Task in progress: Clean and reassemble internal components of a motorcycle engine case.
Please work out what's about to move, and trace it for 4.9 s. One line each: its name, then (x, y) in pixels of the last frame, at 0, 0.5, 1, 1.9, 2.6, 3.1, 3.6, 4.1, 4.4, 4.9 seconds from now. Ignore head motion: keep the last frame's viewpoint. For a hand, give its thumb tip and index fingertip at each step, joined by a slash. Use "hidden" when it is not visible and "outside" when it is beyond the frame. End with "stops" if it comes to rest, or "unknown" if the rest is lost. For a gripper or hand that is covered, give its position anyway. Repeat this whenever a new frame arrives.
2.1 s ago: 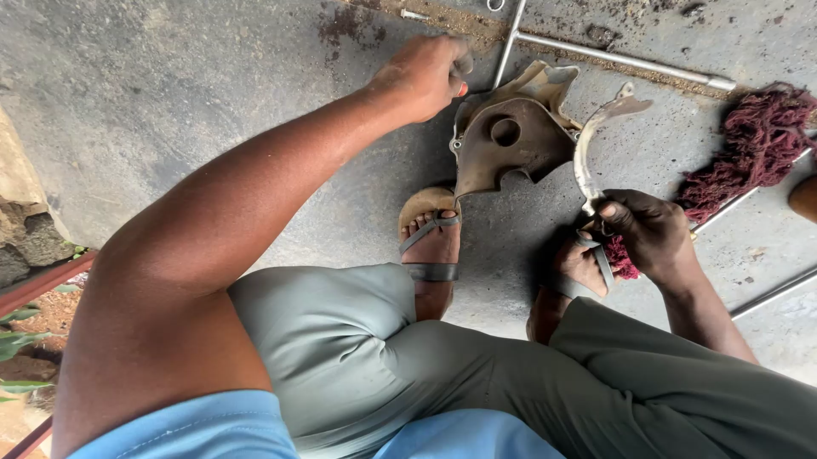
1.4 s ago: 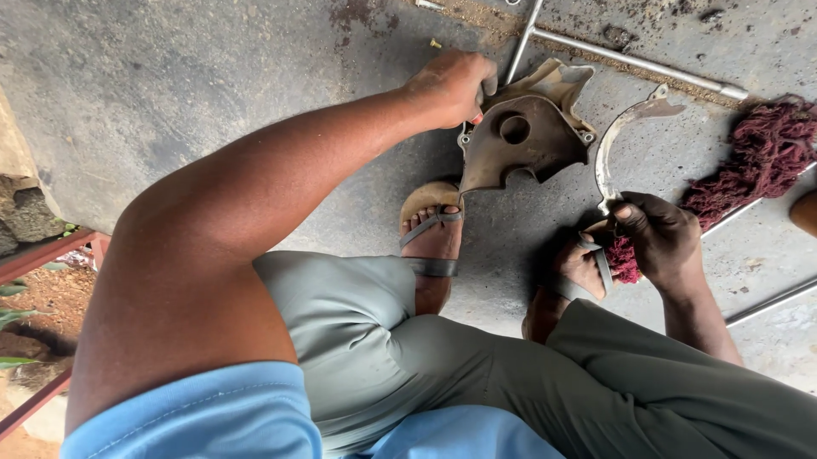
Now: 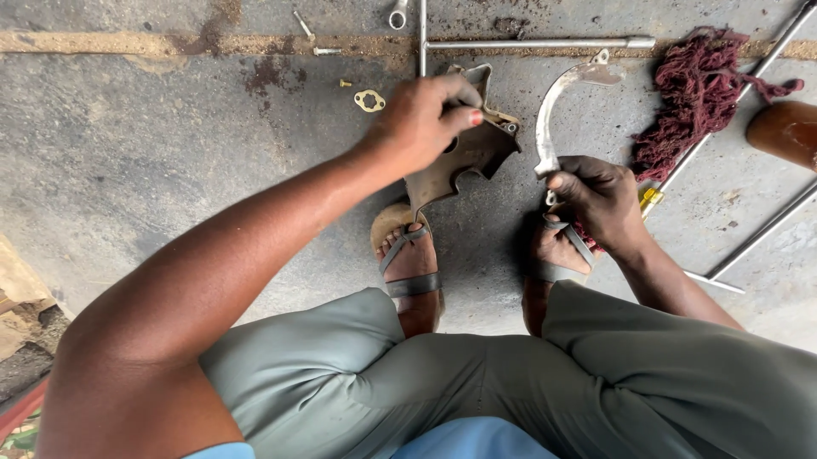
curved metal chain guide: (551, 99) (524, 181) (454, 109) (450, 102) (457, 95) (456, 93) (459, 104) (456, 113) (457, 114) (464, 117)
left hand: (477, 119)/(474, 114) (490, 137)/(500, 131) (424, 131)/(419, 118) (417, 127)/(414, 116) (426, 116)/(428, 107) (429, 114)/(422, 97) (423, 124)/(422, 114) (425, 136)/(419, 129) (425, 132)/(418, 121) (461, 177)/(465, 139)
right hand: (552, 181)/(544, 174) (570, 209)/(538, 218) (511, 140)/(509, 117) (509, 141)/(518, 119) (509, 145)/(527, 109) (512, 142)/(520, 120) (517, 144)/(522, 125) (515, 146)/(523, 131) (514, 149)/(524, 135) (508, 140)/(513, 132)

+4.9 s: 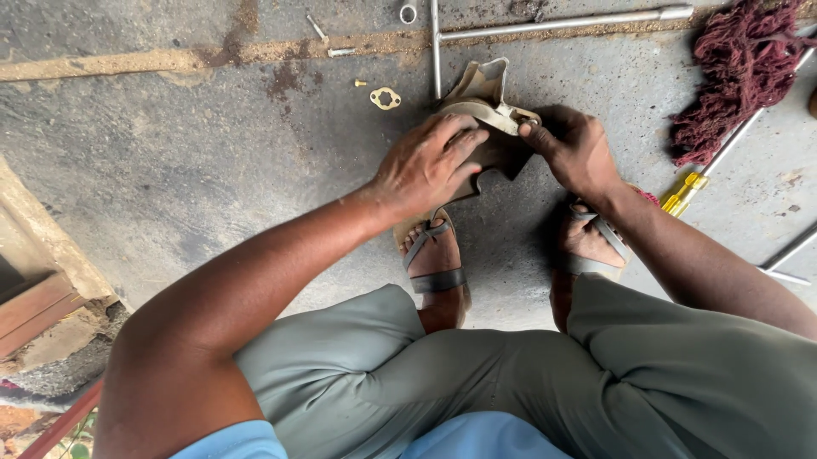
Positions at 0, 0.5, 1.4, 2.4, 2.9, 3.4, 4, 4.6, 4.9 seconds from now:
grey metal sprocket cover: (488, 134) (487, 205) (495, 294) (503, 129) (526, 176) (340, 150) (299, 157) (376, 98) (447, 113)
curved metal chain guide: (477, 110) (503, 238) hidden hidden hidden hidden hidden hidden hidden
long silver bolt: (315, 27) (315, 27) (315, 27) (315, 27) (315, 27) (315, 27) (315, 27) (375, 41) (406, 48)
left hand: (477, 171)/(479, 132) (455, 197)/(483, 82) (462, 267)/(470, 238) (455, 121)/(457, 118) (539, 217)/(524, 91) (326, 185)/(295, 132) (280, 190)/(268, 175) (349, 133)/(342, 110) (422, 116)/(413, 89)
right hand: (525, 129)/(532, 120) (563, 230)/(537, 217) (552, 267)/(506, 282) (545, 170)/(547, 124) (530, 193)/(519, 140) (378, 98)/(360, 50) (387, 39)/(386, 40) outside (404, 61)/(398, 62)

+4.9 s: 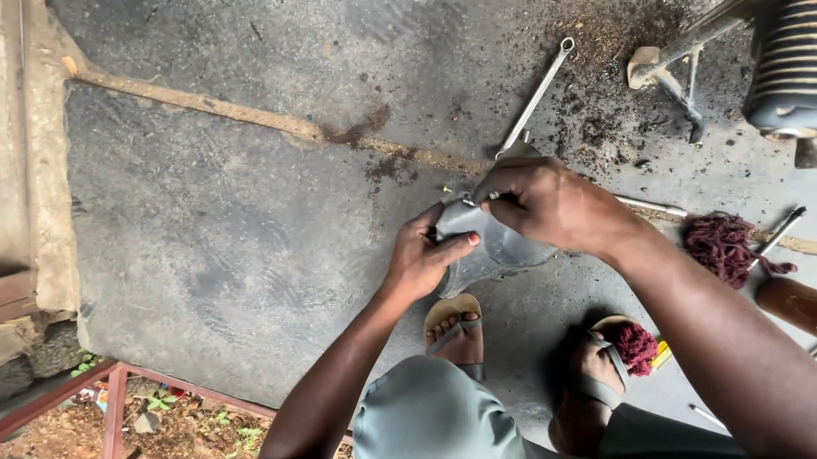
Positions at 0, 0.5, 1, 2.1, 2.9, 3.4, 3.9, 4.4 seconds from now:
grey metal sprocket cover: (492, 240) (500, 243) (419, 167) (414, 166) (444, 149) (459, 116) (503, 222) outside
small red yarn rag: (636, 348) (636, 348) (636, 348) (636, 348) (533, 164) (442, 188) (623, 85) hidden
long silver bolt: (492, 196) hidden hidden hidden hidden (397, 119) (465, 191) (689, 95)
left hand: (474, 237)/(466, 213) (489, 247)/(482, 219) (379, 180)/(385, 168) (379, 179)/(384, 166) (425, 172)/(409, 156) (430, 162)/(423, 156) (474, 246)/(468, 208) (655, 224)/(730, 95)
right hand: (487, 203)/(481, 202) (492, 195)/(491, 186) (517, 183)/(513, 174) (608, 311)/(572, 284) (542, 179)/(545, 146) (441, 231)/(421, 202) (626, 106)/(612, 65) (633, 298)/(612, 271)

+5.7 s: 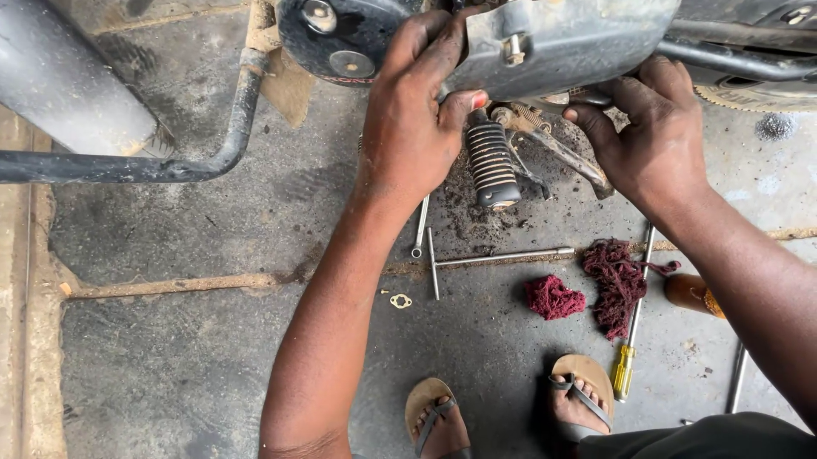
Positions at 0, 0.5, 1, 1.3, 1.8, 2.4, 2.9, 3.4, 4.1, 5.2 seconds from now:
grey metal sprocket cover: (562, 45) (613, 50) (562, 68) (550, 73) hidden hidden (566, 63) (556, 55) (571, 27) outside
long silver bolt: (514, 48) (585, 48) hidden hidden hidden hidden hidden hidden hidden outside
left hand: (481, 94)/(471, 14) (516, 89)/(538, 14) (517, 75)/(492, 55) (507, 90)/(487, 53) unknown
right hand: (574, 119)/(594, 100) (639, 81)/(658, 30) (636, 82)/(634, 78) (625, 71)/(634, 77) unknown

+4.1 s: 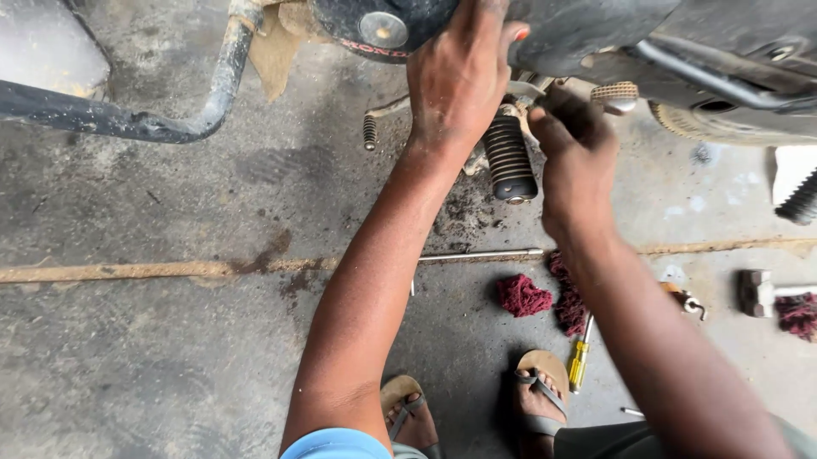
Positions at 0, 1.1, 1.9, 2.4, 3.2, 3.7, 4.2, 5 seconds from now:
grey metal sprocket cover: (587, 32) (574, 2) outside outside (595, 0) (595, 19) hidden hidden
small red yarn rag: (523, 296) (523, 296) (523, 296) (523, 296) (523, 296) (523, 296) (523, 296) (474, 325)
left hand: (520, 24)/outside (510, 25)/outside (490, 50)/(485, 53) (508, 13)/(501, 24) outside/(517, 68) (527, 29)/(530, 74) (534, 81)/(530, 122) (541, 141)/(536, 161)
right hand: (540, 109)/(557, 89) (532, 65)/(506, 60) (542, 59)/(501, 70) (527, 60)/(499, 53) (619, 132)/(624, 130) (642, 18)/(680, 21) (696, 150)/(681, 166) (471, 286)/(476, 296)

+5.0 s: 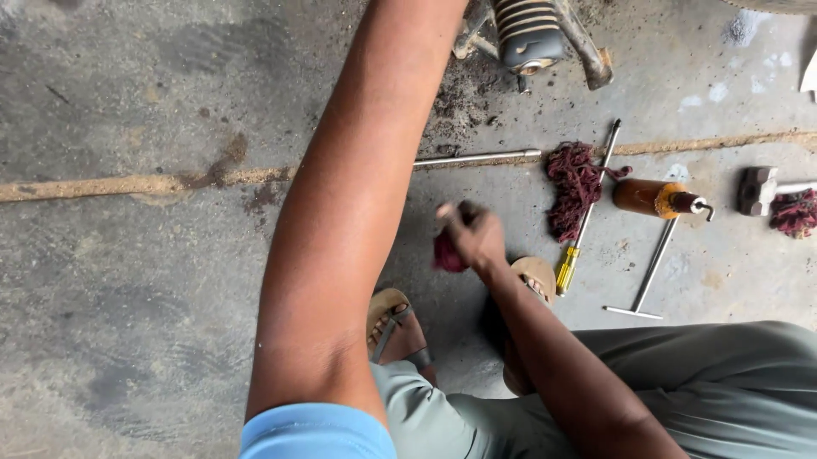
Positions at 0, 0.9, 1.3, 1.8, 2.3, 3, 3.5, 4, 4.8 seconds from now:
small red yarn rag: (449, 250) (437, 334) (437, 334) (437, 334) (437, 334) (437, 334) (437, 334) hidden hidden
T-handle socket wrench: (470, 158) (465, 196) (547, 204) (640, 349) (557, 279) (543, 66) (541, 18) outside (560, 101)
left hand: (524, 22)/(518, 53) outside outside (527, 71)/(511, 53) outside outside outside outside (519, 136)/(536, 152)
right hand: (442, 212)/(449, 221) (512, 206)/(506, 201) (545, 226)/(538, 212) (632, 316)/(598, 335) (554, 389)/(539, 368) (510, 287)/(536, 242) (498, 269)/(542, 211) (444, 230)/(479, 184) (474, 397)/(557, 373)

